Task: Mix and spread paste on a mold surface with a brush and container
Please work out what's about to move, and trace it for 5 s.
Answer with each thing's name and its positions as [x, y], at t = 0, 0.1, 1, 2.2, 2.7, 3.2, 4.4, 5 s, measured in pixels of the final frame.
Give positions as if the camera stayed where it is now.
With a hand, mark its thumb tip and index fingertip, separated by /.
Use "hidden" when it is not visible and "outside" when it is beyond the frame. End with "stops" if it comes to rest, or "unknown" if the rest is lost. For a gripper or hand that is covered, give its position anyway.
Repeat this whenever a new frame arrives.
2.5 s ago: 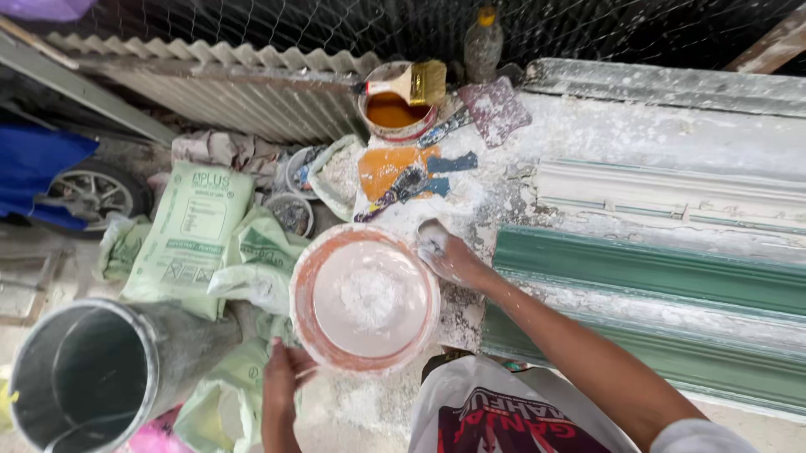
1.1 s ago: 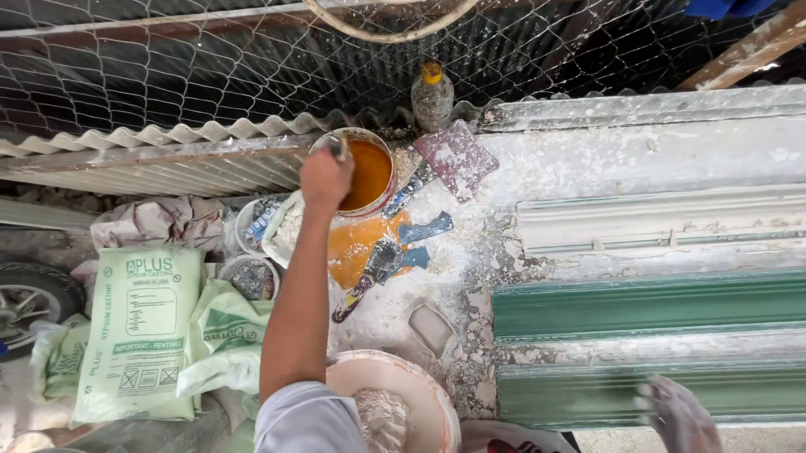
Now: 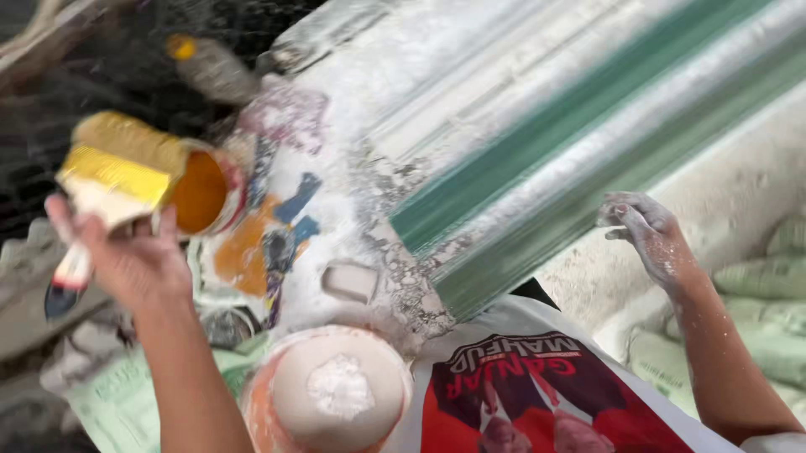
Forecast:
wide paintbrush with wooden handle: [107, 195] [147, 191] [492, 306] [681, 152] outside outside outside outside
left hand: [100, 209]/[71, 194] [116, 206]/[125, 157] [432, 306]/[469, 291] [628, 167]/[625, 146] [783, 62]/[789, 41] outside outside outside
right hand: [623, 208]/[611, 204] [634, 224]/[621, 218] [677, 377]/[667, 366] [776, 322]/[761, 313] outside outside outside outside

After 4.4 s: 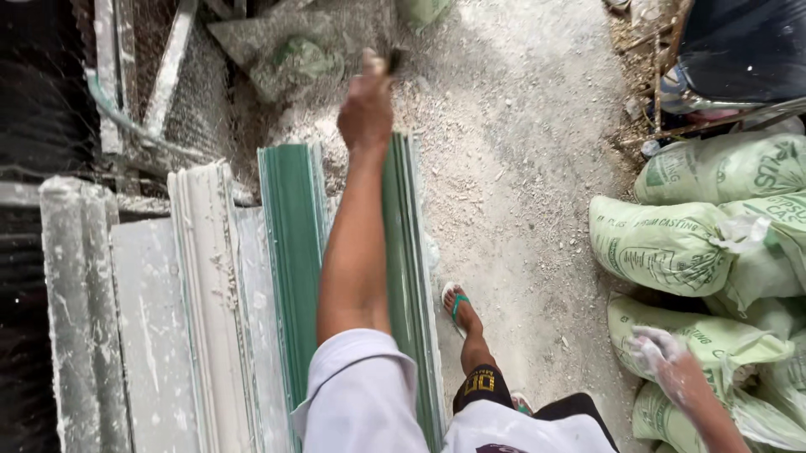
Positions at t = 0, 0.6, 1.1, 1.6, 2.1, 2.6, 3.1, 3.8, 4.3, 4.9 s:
wide paintbrush with wooden handle: [378, 64] [367, 298] outside outside outside outside outside outside [424, 438] [389, 162]
left hand: [381, 82]/[366, 63] [373, 303]/[357, 286] outside outside outside outside outside outside [421, 423]/[417, 422] [394, 155]/[380, 161]
right hand: [643, 344]/[632, 333] [647, 371]/[633, 360] outside outside outside outside outside outside [591, 417]/[573, 399] [566, 196]/[553, 196]

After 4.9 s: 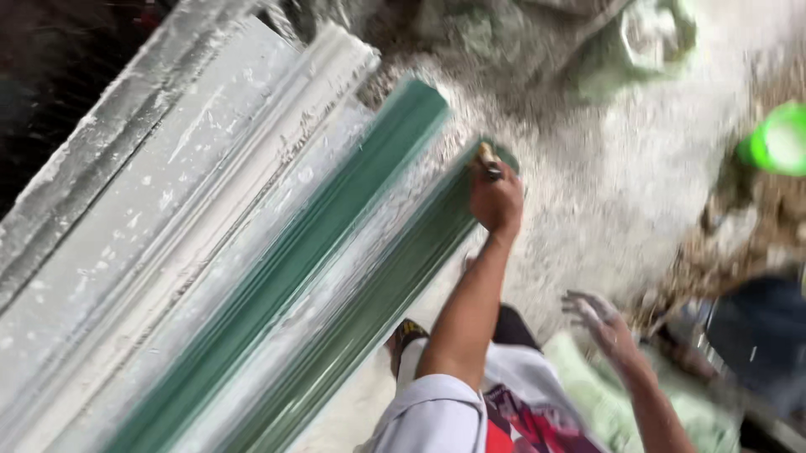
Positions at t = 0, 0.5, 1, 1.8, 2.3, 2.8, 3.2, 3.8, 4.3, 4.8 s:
wide paintbrush with wooden handle: [487, 161] [437, 272] outside outside outside outside outside outside outside [138, 443]
left hand: [496, 159]/[481, 154] [450, 264]/[436, 241] outside outside outside outside outside outside outside outside/[132, 434]
right hand: [577, 301]/[565, 293] [586, 211]/[570, 204] [339, 367]/[334, 365] outside outside outside outside outside outside outside

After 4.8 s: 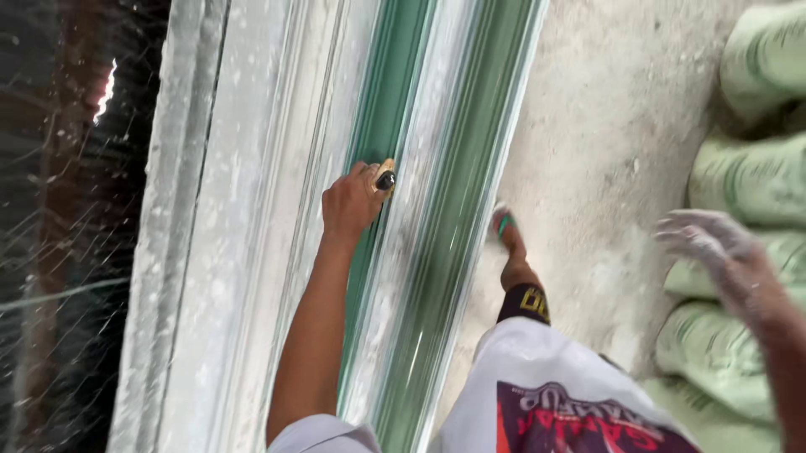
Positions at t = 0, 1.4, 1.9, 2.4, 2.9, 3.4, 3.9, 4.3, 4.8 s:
wide paintbrush with wooden handle: [384, 176] outside outside outside [363, 152] [329, 319] outside outside outside
left hand: [389, 189]/[375, 171] outside outside outside [371, 152]/[354, 138] [335, 323]/[315, 302] outside outside outside
right hand: [689, 232]/[671, 219] outside outside outside [670, 147]/[647, 141] [662, 340]/[646, 323] [431, 446]/[423, 423] outside [449, 436]/[443, 416]

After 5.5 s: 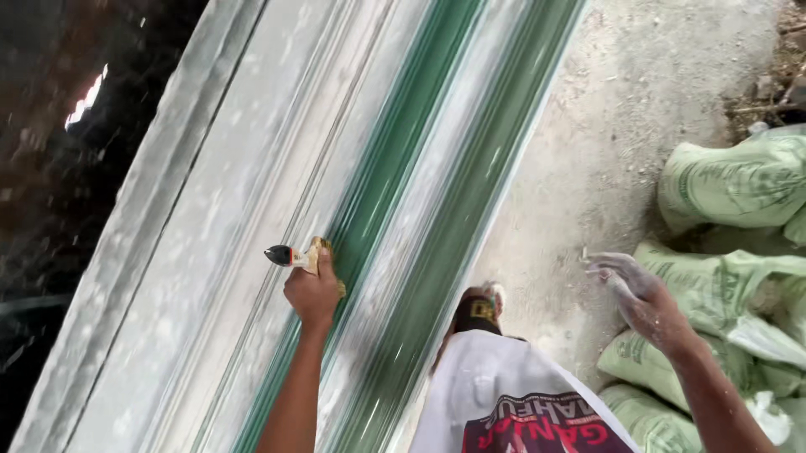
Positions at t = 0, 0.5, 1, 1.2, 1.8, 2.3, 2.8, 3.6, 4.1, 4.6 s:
wide paintbrush with wooden handle: [310, 258] outside outside outside outside [382, 157] [270, 420] outside outside outside
left hand: [322, 256]/[318, 264] outside/[429, 5] outside outside outside [388, 148]/[364, 150] [284, 399]/[280, 404] outside outside outside
right hand: [605, 280]/[587, 265] [631, 111]/[613, 116] [688, 82]/[672, 86] [675, 119]/[663, 118] [685, 96]/[670, 92] [646, 215]/[625, 204] [520, 294]/[505, 280] outside outside outside

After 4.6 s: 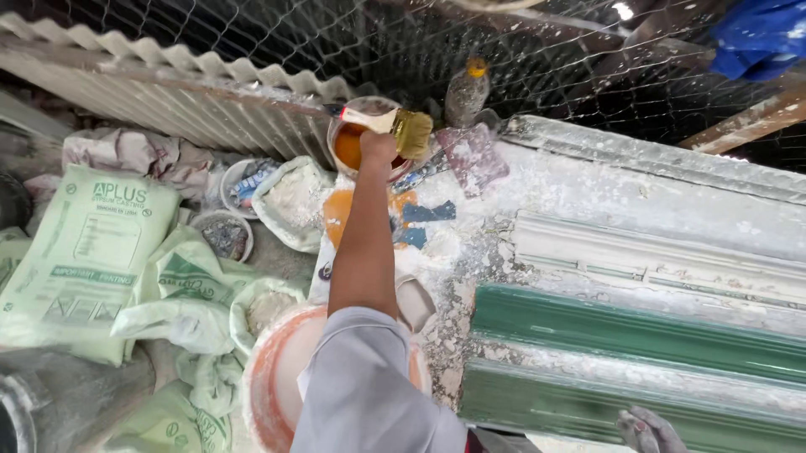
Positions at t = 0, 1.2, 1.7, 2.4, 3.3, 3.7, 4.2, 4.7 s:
left hand: [388, 148]/[382, 137] outside [284, 416]/[261, 394] [265, 399]/[259, 372] [266, 411]/[264, 387] [267, 410]/[265, 386] [267, 405]/[263, 381] [263, 404]/[258, 383]
right hand: [635, 403]/[643, 420] [342, 378]/[331, 364] [352, 295]/[367, 279] [332, 340]/[347, 326] [403, 336]/[398, 330] [386, 330]/[379, 327] [406, 345]/[404, 339] [421, 276]/[409, 279]

